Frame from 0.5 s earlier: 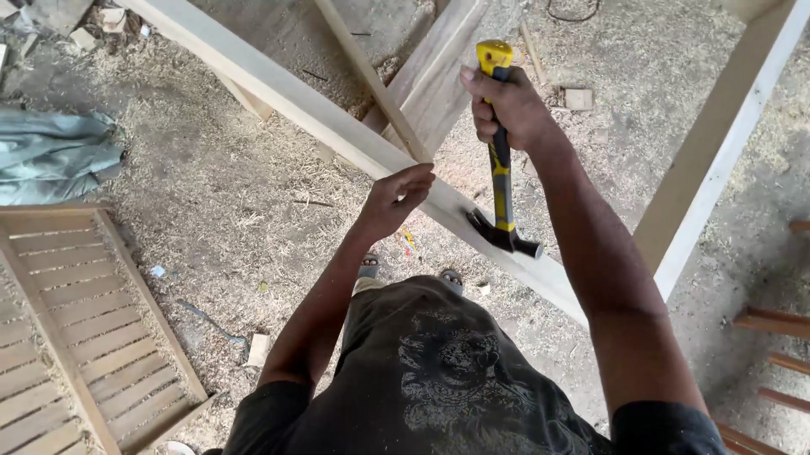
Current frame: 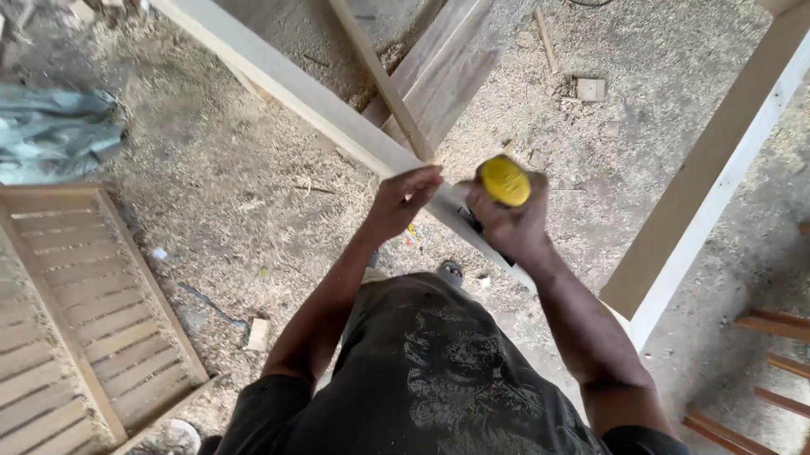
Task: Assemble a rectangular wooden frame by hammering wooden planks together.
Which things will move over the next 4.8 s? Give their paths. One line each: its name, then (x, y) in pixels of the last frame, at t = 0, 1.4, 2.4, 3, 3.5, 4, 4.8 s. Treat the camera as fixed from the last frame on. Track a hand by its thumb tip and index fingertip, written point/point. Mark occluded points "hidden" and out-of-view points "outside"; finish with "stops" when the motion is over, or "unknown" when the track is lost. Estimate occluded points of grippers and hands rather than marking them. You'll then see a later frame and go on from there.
yellow and black claw hammer: (496, 209) (500, 161) (446, 173) (508, 175) (438, 177) (539, 239) (454, 146)
left hand: (429, 188)/(435, 169) (308, 227)/(310, 210) (297, 251)/(303, 241) (287, 257)/(291, 242) (361, 222)/(369, 211) (403, 196)/(406, 175) (437, 258)/(466, 272)
right hand: (469, 180)/(476, 185) (532, 84)/(532, 104) (455, 123)/(468, 139) (547, 128)/(565, 130) (379, 117)/(400, 129) (606, 218)/(609, 224) (444, 36)/(455, 66)

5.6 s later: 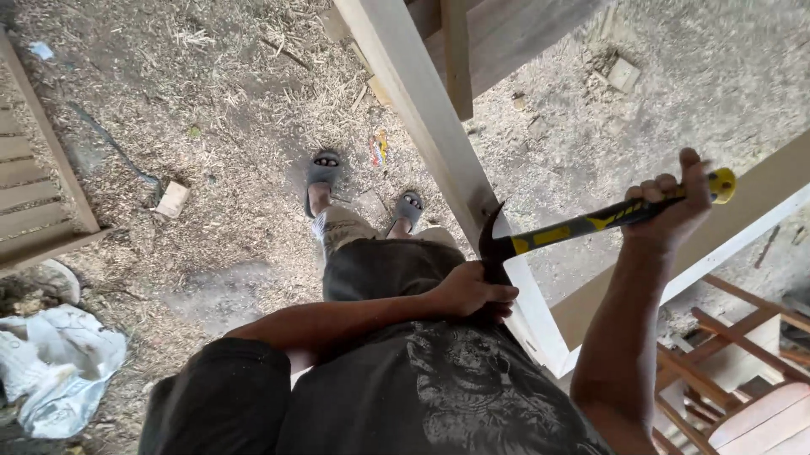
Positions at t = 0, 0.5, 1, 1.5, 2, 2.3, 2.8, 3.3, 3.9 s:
yellow and black claw hammer: (595, 222) (581, 235) (544, 199) (497, 192) (558, 159) (518, 191) (476, 199) (503, 187) (573, 156)
left hand: (512, 293)/(509, 298) (507, 288)/(497, 301) (515, 258)/(505, 268) (518, 229)/(499, 237) (538, 227)/(515, 226) (532, 234)/(506, 236) (543, 243)/(512, 254) (535, 267)/(521, 255) (414, 211)/(409, 196)
right hand: (708, 168)/(686, 169) (653, 184)/(653, 199) (578, 154)/(583, 158) (509, 135)/(509, 137) (592, 90)/(594, 94) (530, 148)/(531, 151) (431, 159)/(429, 161) unknown

